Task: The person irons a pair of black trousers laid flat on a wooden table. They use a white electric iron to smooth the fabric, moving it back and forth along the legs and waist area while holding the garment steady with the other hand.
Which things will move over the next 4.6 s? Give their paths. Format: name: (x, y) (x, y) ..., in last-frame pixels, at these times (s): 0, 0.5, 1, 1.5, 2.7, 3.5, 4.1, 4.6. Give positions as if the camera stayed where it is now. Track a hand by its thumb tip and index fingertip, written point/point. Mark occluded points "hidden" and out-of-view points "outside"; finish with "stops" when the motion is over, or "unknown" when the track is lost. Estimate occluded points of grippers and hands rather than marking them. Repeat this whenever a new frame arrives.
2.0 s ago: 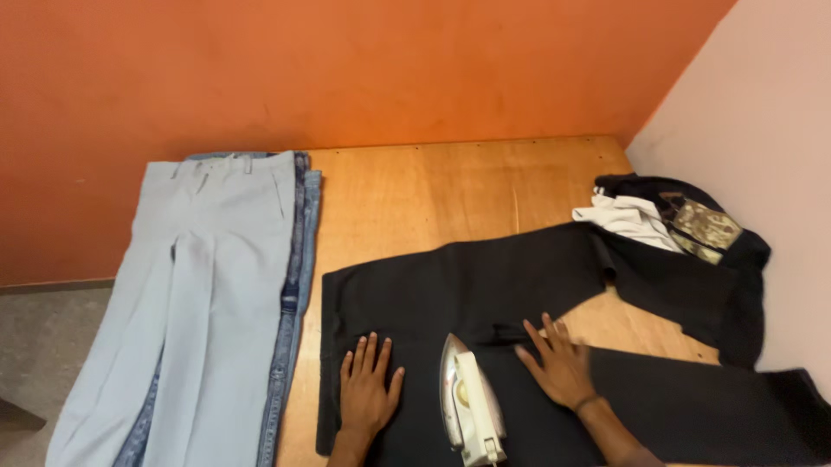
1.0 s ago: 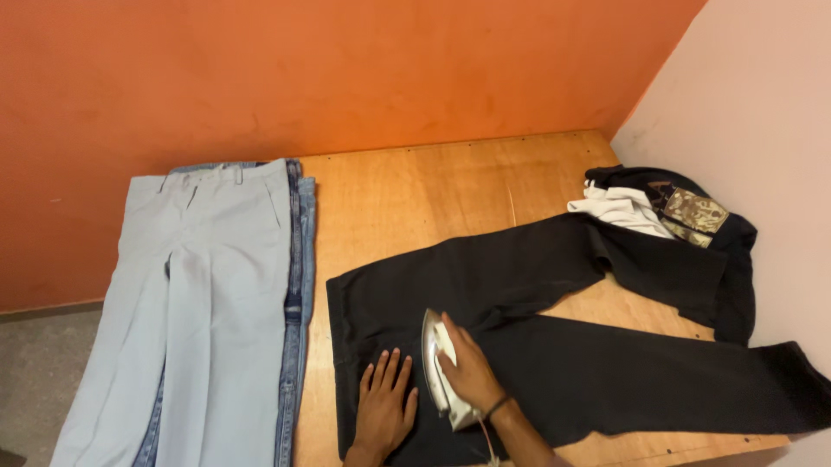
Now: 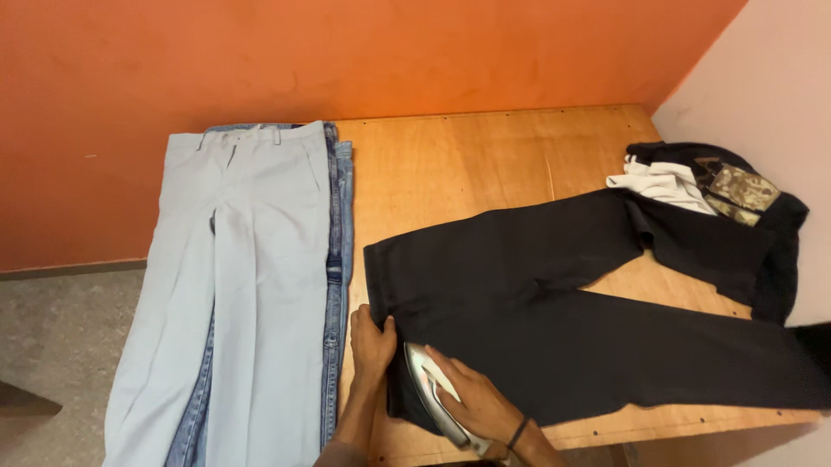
white electric iron: (439, 393) (429, 363) (428, 365) (472, 379) (466, 356) (464, 369) (499, 402) (458, 378)
left hand: (391, 313)/(376, 311) (386, 316)/(364, 299) (388, 332)/(386, 314) (414, 339)/(405, 315) (389, 347)/(377, 327) (387, 385)/(368, 367) (370, 396)/(359, 366) (414, 363)/(412, 330)
right hand: (437, 389)/(429, 342) (421, 346)/(439, 309) (424, 357)/(441, 314) (471, 372)/(480, 329) (466, 348)/(455, 318) (452, 373)/(453, 350) (500, 410)/(490, 391) (447, 379)/(443, 357)

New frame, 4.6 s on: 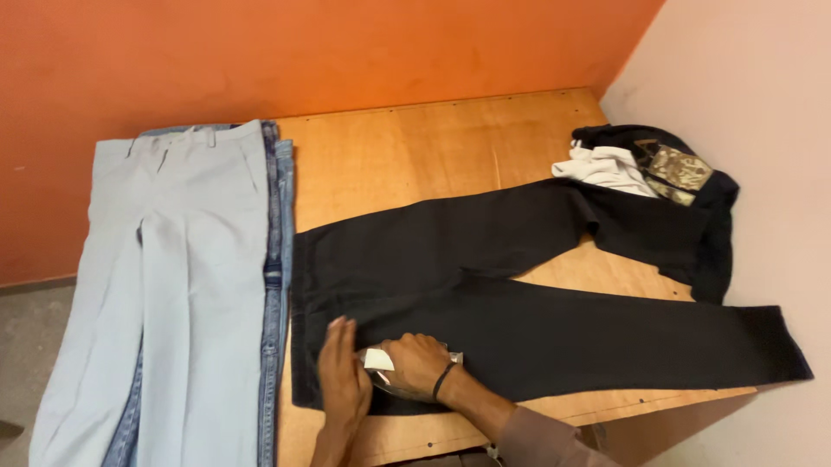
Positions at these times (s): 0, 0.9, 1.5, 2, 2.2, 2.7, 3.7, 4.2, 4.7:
white electric iron: (400, 370) (455, 306) (496, 325) (498, 334) (496, 330) (485, 308) (467, 331) (455, 351) (485, 310)
black trousers: (457, 285) (457, 285) (457, 285) (446, 276) (439, 272) stops
left hand: (353, 358)/(349, 325) (378, 324)/(366, 297) (452, 313)/(438, 277) (446, 237)/(412, 204) (412, 218)/(402, 219) (446, 351)/(438, 319) (402, 389)/(381, 335) (434, 336)/(421, 303) (432, 337)/(408, 307)
right hand: (384, 372)/(382, 350) (445, 298)/(460, 293) (493, 310)/(493, 308) (494, 317)/(497, 316) (493, 319)/(495, 314) (482, 294)/(487, 288) (461, 315)/(474, 315) (449, 333)/(465, 317) (481, 283)/(499, 284)

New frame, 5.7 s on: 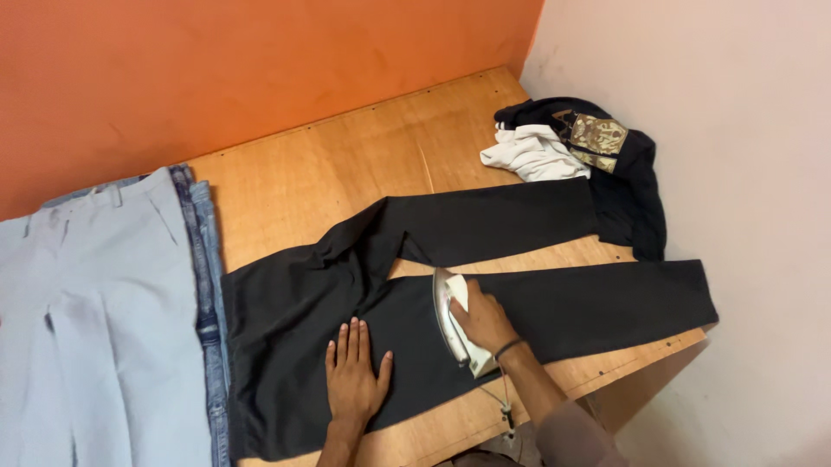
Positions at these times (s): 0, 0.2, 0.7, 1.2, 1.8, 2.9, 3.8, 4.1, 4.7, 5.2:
white electric iron: (458, 322) (458, 320) (448, 338) (433, 343) (446, 358) (473, 360) (507, 366) (445, 341) (486, 334) (487, 331)
black trousers: (379, 291) (378, 291) (370, 293) (367, 304) stops
left hand: (386, 354)/(359, 324) (384, 339)/(351, 319) (344, 336)/(341, 342) (401, 349)/(381, 321) (392, 329)/(378, 300) (426, 373)/(399, 339) (429, 374)/(404, 340) (417, 350)/(399, 318) (428, 346)/(402, 316) (446, 380)/(404, 331)
right hand: (450, 299)/(464, 290) (451, 304)/(465, 299) (438, 320)/(453, 304) (484, 297)/(503, 267) (443, 363)/(452, 320) (475, 358)/(481, 318) (505, 370)/(514, 327) (444, 336)/(454, 297) (491, 332)/(482, 309) (484, 336)/(478, 313)

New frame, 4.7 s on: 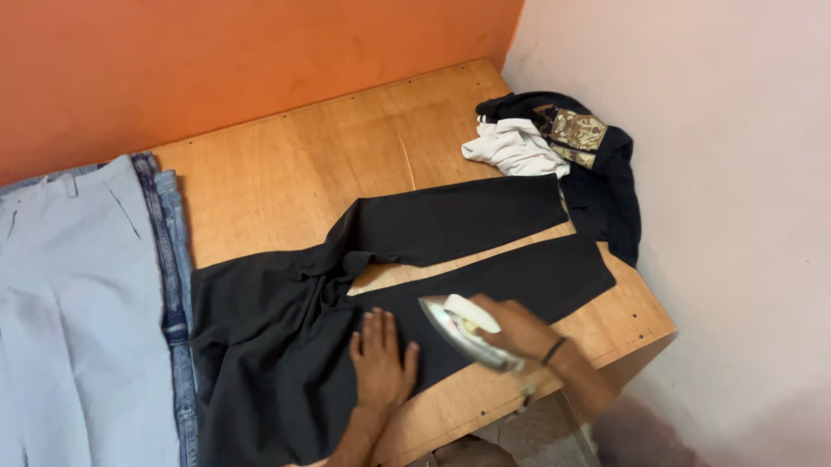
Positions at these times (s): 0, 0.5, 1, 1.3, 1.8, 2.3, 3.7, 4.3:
white electric iron: (470, 331) (471, 328) (479, 316) (458, 310) (495, 273) (470, 290) (498, 331) (582, 290)
left hand: (411, 344)/(385, 313) (429, 378)/(387, 328) (423, 373)/(384, 330) (414, 336)/(381, 305) (408, 331)/(379, 302) (411, 325)/(385, 301) (435, 317)/(424, 296) (488, 347)/(467, 315)
right hand: (475, 330)/(466, 307) (469, 334)/(462, 311) (475, 315)/(487, 298) (452, 309)/(470, 293) (494, 271)/(507, 258) (473, 293)/(479, 272) (492, 332)/(502, 318) (583, 277)/(599, 274)

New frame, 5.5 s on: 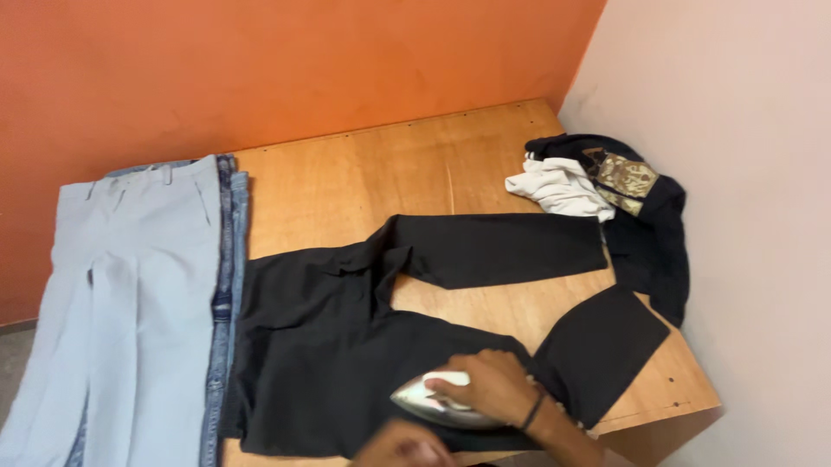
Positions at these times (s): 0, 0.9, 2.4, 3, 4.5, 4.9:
white electric iron: (445, 398) (427, 399) (470, 331) (350, 326) (300, 321) (302, 312)
black trousers: (379, 322) (386, 327) (417, 319) (438, 330) stops
left hand: (439, 449)/(449, 454) (352, 397)/(337, 369) (421, 375)/(426, 341) (316, 387)/(288, 357) (268, 277)/(263, 281) (268, 337)/(261, 313)
right hand: (428, 385)/(450, 378) (610, 235)/(596, 225) (461, 333)/(464, 308) (330, 321)/(336, 299) (278, 309)/(292, 293) (282, 303)/(297, 289)

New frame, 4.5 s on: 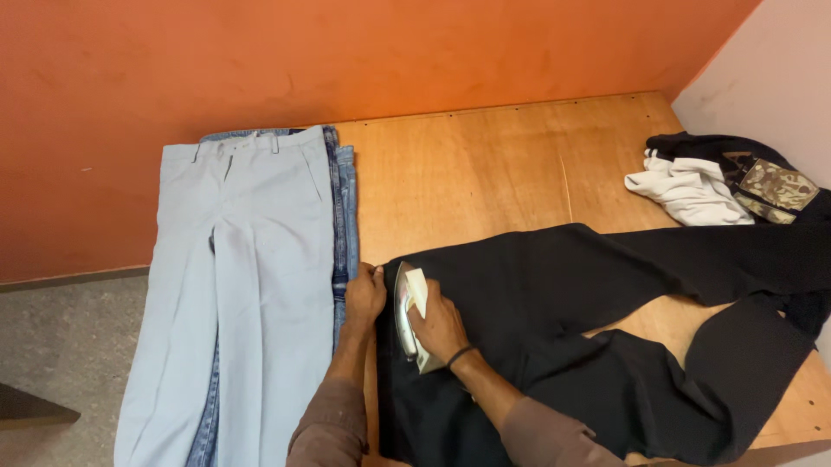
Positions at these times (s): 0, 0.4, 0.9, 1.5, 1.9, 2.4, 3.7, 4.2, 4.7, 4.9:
white electric iron: (414, 315) (412, 305) (411, 302) (427, 317) (448, 322) (443, 291) (442, 275) (451, 304) (456, 312) (451, 297)
left hand: (380, 267)/(371, 270) (394, 332)/(386, 306) (400, 345)/(386, 317) (396, 344)/(381, 314) (426, 323)/(408, 298) (426, 327)/(405, 299) (429, 300)/(405, 272) (419, 307)/(393, 275) (439, 317)/(416, 290) (434, 300)/(411, 274)
right hand: (412, 305)/(424, 289) (411, 298)/(422, 283) (407, 292)/(417, 267) (426, 307)/(436, 288) (449, 312)/(458, 293) (439, 279)/(451, 270) (440, 261)/(450, 252) (454, 295)/(461, 278) (461, 301)/(466, 285) (449, 285)/(456, 277)

